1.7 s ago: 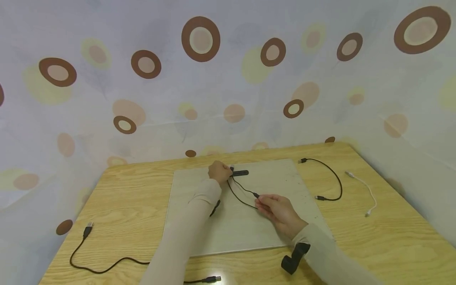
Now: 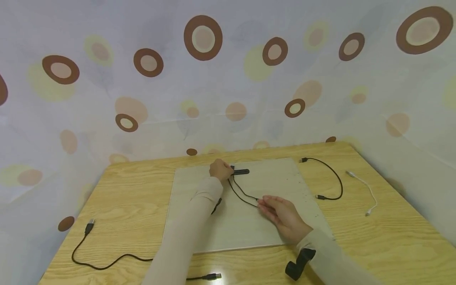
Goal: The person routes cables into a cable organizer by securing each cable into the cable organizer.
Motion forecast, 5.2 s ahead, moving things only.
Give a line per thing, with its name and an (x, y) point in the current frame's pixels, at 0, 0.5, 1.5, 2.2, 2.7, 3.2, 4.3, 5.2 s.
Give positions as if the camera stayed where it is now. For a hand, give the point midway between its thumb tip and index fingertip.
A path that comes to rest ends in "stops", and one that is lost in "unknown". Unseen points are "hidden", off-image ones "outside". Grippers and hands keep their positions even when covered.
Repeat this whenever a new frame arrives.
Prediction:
long wavy black USB cable: (120, 257) (120, 257) (120, 257) (120, 257) (120, 257) (125, 254) (126, 254) (128, 251)
left hand: (236, 170) (227, 173) (143, 198) (95, 220) (94, 232) stops
right hand: (268, 196) (255, 204) (220, 226) (210, 230) (208, 233) (207, 233) (205, 250) (208, 272)

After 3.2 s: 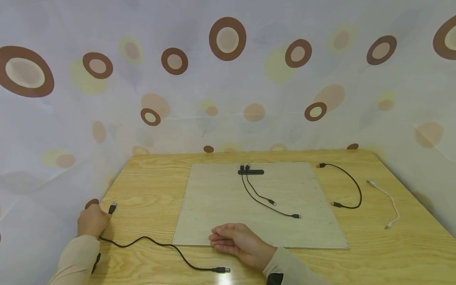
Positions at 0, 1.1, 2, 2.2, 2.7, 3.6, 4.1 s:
long wavy black USB cable: (146, 237) (147, 237) (150, 234) (152, 233) (156, 230) (167, 225) (181, 219)
left hand: (118, 215) (118, 214) (118, 216) (118, 216) (120, 217) (127, 207) (140, 193)
right hand: (220, 227) (216, 244) (219, 265) (219, 264) (219, 263) (224, 257) (240, 233)

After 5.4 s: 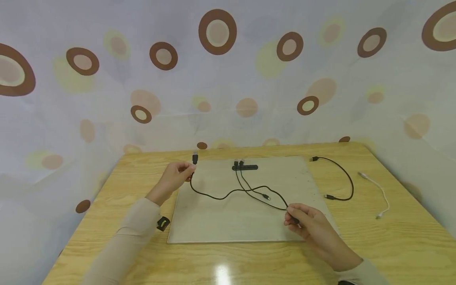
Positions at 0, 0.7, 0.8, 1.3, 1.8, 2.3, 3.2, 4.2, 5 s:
long wavy black USB cable: (236, 190) (264, 187) (267, 187) (281, 187) (286, 188) (288, 186) stops
left hand: (202, 168) (229, 162) (232, 161) (246, 159) (250, 162) (250, 164) (247, 163) stops
right hand: (289, 207) (318, 212) (321, 213) (327, 217) (328, 222) (325, 222) (319, 222) stops

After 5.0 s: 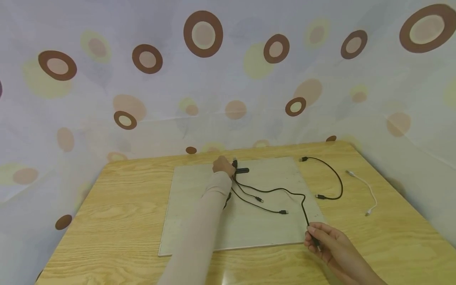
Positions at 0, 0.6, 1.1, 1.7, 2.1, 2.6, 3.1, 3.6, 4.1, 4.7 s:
right hand: (310, 226) (307, 223) (305, 222) (303, 220) (303, 219) (303, 221) (301, 221) stops

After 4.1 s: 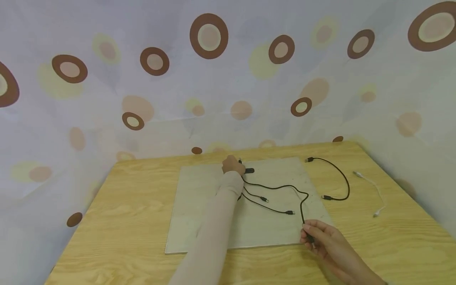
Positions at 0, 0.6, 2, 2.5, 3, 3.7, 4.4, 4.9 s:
long wavy black USB cable: (290, 185) (289, 186) (291, 185) (291, 186) (291, 186) (290, 184) (286, 200) (281, 206)
left hand: (245, 164) (243, 164) (245, 165) (245, 163) (245, 164) (244, 167) (234, 155) (225, 158)
right hand: (305, 224) (305, 225) (303, 224) (303, 224) (302, 224) (294, 222) (239, 190) (222, 202)

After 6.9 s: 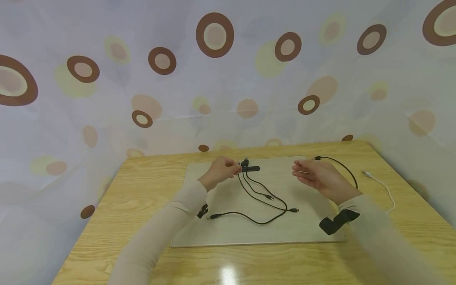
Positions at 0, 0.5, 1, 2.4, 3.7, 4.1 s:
medium curved black USB cable: (352, 174) (352, 174) (352, 174) (337, 175) (344, 185) (352, 186)
left hand: (246, 167) (279, 189) (294, 205) (296, 212) stops
right hand: (299, 162) (328, 146) (330, 146) (324, 155) (326, 163) (331, 156)

